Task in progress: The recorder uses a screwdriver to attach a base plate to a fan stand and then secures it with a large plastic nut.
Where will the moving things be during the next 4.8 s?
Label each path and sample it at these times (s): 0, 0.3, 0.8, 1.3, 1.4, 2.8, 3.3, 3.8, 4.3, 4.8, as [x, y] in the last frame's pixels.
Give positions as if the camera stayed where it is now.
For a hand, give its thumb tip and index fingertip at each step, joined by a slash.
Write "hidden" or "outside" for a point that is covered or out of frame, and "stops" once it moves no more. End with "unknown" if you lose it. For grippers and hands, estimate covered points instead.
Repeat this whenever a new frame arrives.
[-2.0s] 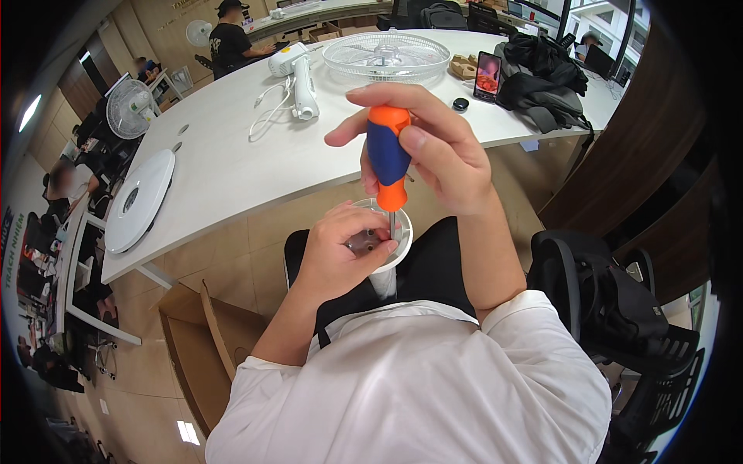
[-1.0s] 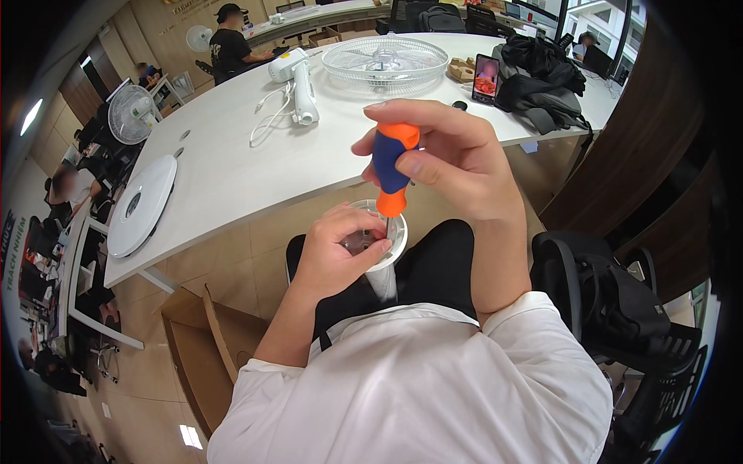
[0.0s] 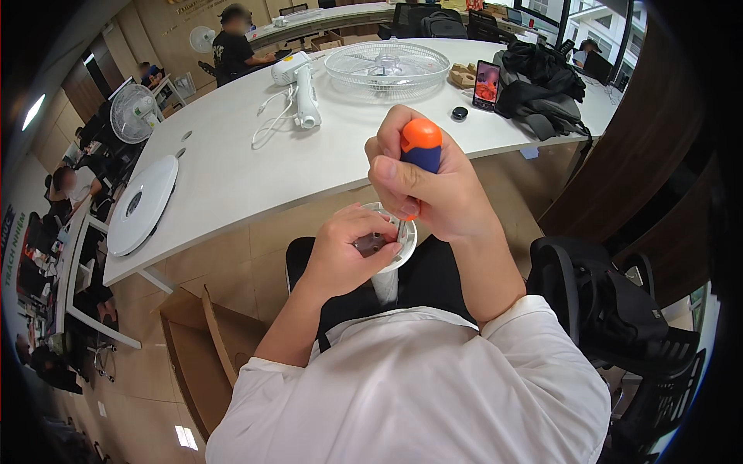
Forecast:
orange and blue screwdriver: [418, 168] [407, 176] [397, 176] [405, 183] [407, 184] [408, 180] [392, 177] [381, 171] [397, 175] [398, 173]
right hand: [372, 171]/[392, 161] [427, 114]/[383, 150] [381, 132]/[385, 131] [371, 145]/[382, 133] [370, 151]/[379, 140] [371, 148]/[380, 138] [376, 142]/[375, 122] [374, 141]/[356, 110] [376, 148]/[370, 116] [371, 150]/[376, 113]

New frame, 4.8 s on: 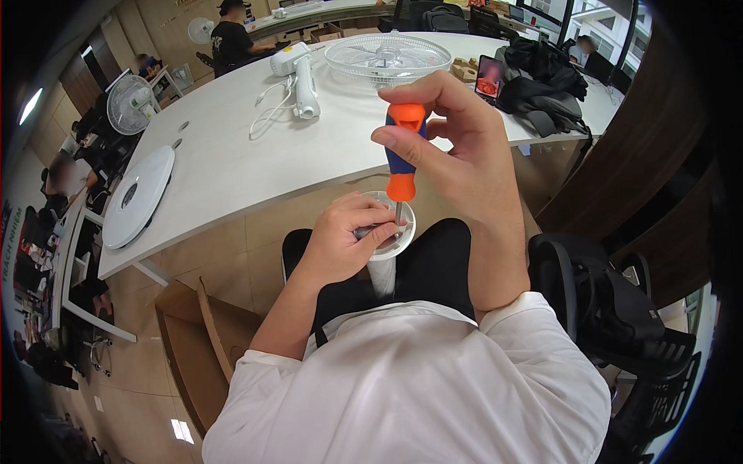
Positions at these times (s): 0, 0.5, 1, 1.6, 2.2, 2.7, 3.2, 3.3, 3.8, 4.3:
orange and blue screwdriver: [403, 164] [407, 163] [409, 163] [404, 163] [456, 111] [405, 55] [383, 107] [378, 105] [383, 111] [369, 102]
white fan stand pole with metal plate: [385, 235] [387, 239] [385, 237] [385, 238] [385, 242] [349, 244] [290, 286] [286, 296] [295, 310] [279, 326]
left hand: [393, 230]/[398, 224] [393, 232]/[399, 225] [391, 231]/[397, 224] [395, 234]/[399, 228] [397, 244]/[400, 224] [357, 248]/[357, 224] [305, 292]/[280, 264] [301, 299]/[275, 273] [310, 321]/[280, 292] [211, 322]/[197, 274]
right hand: [376, 139]/[382, 102] [377, 133]/[392, 104] [379, 135]/[395, 104] [374, 138]/[382, 103] [472, 45]/[469, 19] [440, 37]/[435, 36] [392, 103]/[403, 107] [387, 104]/[396, 109] [387, 112]/[399, 113] [356, 99]/[363, 96]

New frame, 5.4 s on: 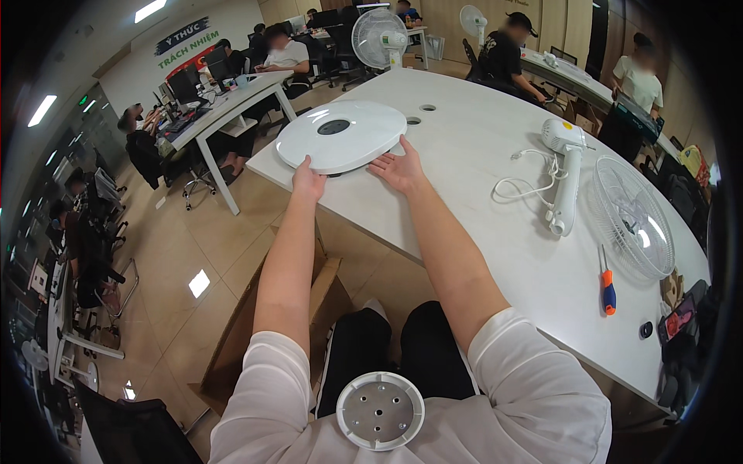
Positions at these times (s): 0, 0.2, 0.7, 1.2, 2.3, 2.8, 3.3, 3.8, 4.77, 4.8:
round white fan base with black underside: [341, 135] [340, 133] [348, 146] [365, 152] [354, 392] [390, 395] [396, 417] [388, 390] [396, 381] [396, 382]
left hand: [307, 152]/[311, 153] [302, 149]/[307, 150] [308, 159]/[312, 159] [332, 171]/[336, 168] [185, 270]/[224, 254] [241, 297]/[261, 293] [242, 327]/[262, 318] [234, 320]/[240, 307] [243, 318]/[248, 303] [243, 319]/[247, 303]
right hand: [399, 133]/[377, 155] [398, 131]/[380, 150] [398, 132]/[385, 142] [420, 143]/[413, 141] [530, 407]/[499, 412] [527, 375]/[503, 373] [525, 395]/[506, 389] [514, 414]/[498, 405] [516, 395]/[504, 387] [516, 396]/[504, 387]

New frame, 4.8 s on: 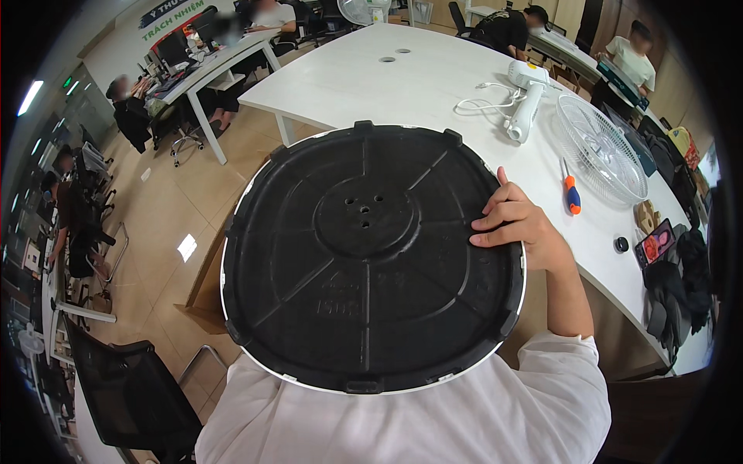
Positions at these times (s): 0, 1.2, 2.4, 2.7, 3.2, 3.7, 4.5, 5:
round white fan base with black underside: [373, 252] [392, 257] [433, 246] [426, 238] [429, 236] [443, 243] [474, 283] [475, 304]
grey plastic star knob nut: hidden hidden [588, 152] [588, 152] [592, 150] [600, 110] [522, 241] [514, 250]
left hand: [234, 226]/[239, 212] [330, 278]/[363, 209] [391, 259]/[403, 211] [387, 258]/[393, 207] [391, 258]/[398, 203] [404, 259]/[420, 205] [446, 286]/[478, 238] [452, 316]/[490, 268]
right hand: [489, 264]/[474, 243] [496, 288]/[480, 274] [595, 151]/[600, 151] [595, 153]/[597, 152] [597, 144]/[599, 143] [610, 106]/[610, 106] [523, 252]/[524, 223] [505, 297]/[500, 272]

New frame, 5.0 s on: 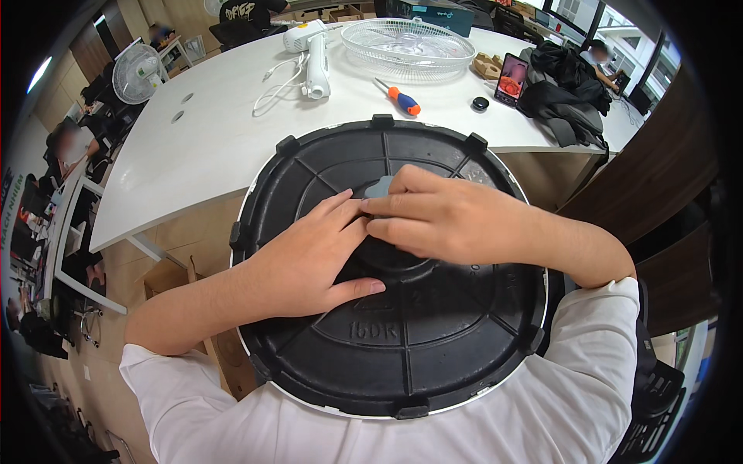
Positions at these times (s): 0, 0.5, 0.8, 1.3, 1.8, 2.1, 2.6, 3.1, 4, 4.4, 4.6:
grey plastic star knob nut: [382, 190] [391, 213] [384, 211] [387, 219] [393, 218] [392, 203] [388, 216] [379, 220] [387, 219] [381, 217] [387, 222]
left hand: [379, 288]/[374, 222] [373, 290]/[348, 207] [374, 297]/[346, 192] [373, 302]/[353, 188] [376, 298]/[352, 191] [372, 297]/[349, 191] [374, 297]/[348, 187] [374, 300]/[347, 189] [373, 302]/[348, 191] stops
right hand: [407, 234]/[382, 220] [417, 234]/[369, 189] [389, 240]/[381, 184] [370, 245]/[399, 184] [426, 230]/[362, 209] [433, 212]/[357, 199] [420, 235]/[359, 197] [401, 249]/[382, 193] [381, 248]/[408, 190] [388, 250]/[409, 193] [419, 236]/[375, 195]

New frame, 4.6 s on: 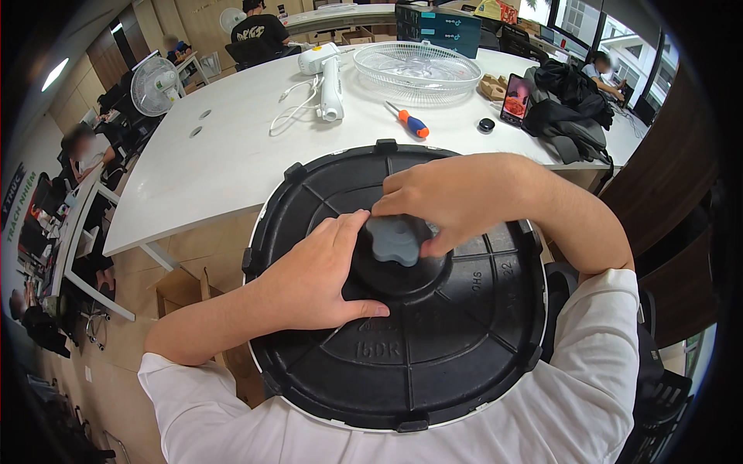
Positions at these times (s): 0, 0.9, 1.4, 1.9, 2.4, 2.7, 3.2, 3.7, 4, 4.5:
grey plastic star knob nut: [397, 238] [403, 245] [395, 245] [397, 259] [395, 239] [398, 239] [397, 240] [402, 242] stops
left hand: [384, 313]/[364, 212] [382, 313]/[361, 206] [382, 317]/[358, 205] [383, 315]/[361, 206] [382, 314]/[375, 213] [384, 317]/[392, 223] [385, 317]/[398, 227] stops
right hand: [427, 251]/[386, 213] [443, 257]/[392, 261] [415, 268]/[380, 237] [371, 251]/[401, 227] [388, 264]/[401, 206] [420, 260]/[392, 208] [425, 273]/[384, 213] [420, 280]/[381, 213] [419, 272]/[394, 211] [412, 273]/[397, 217]

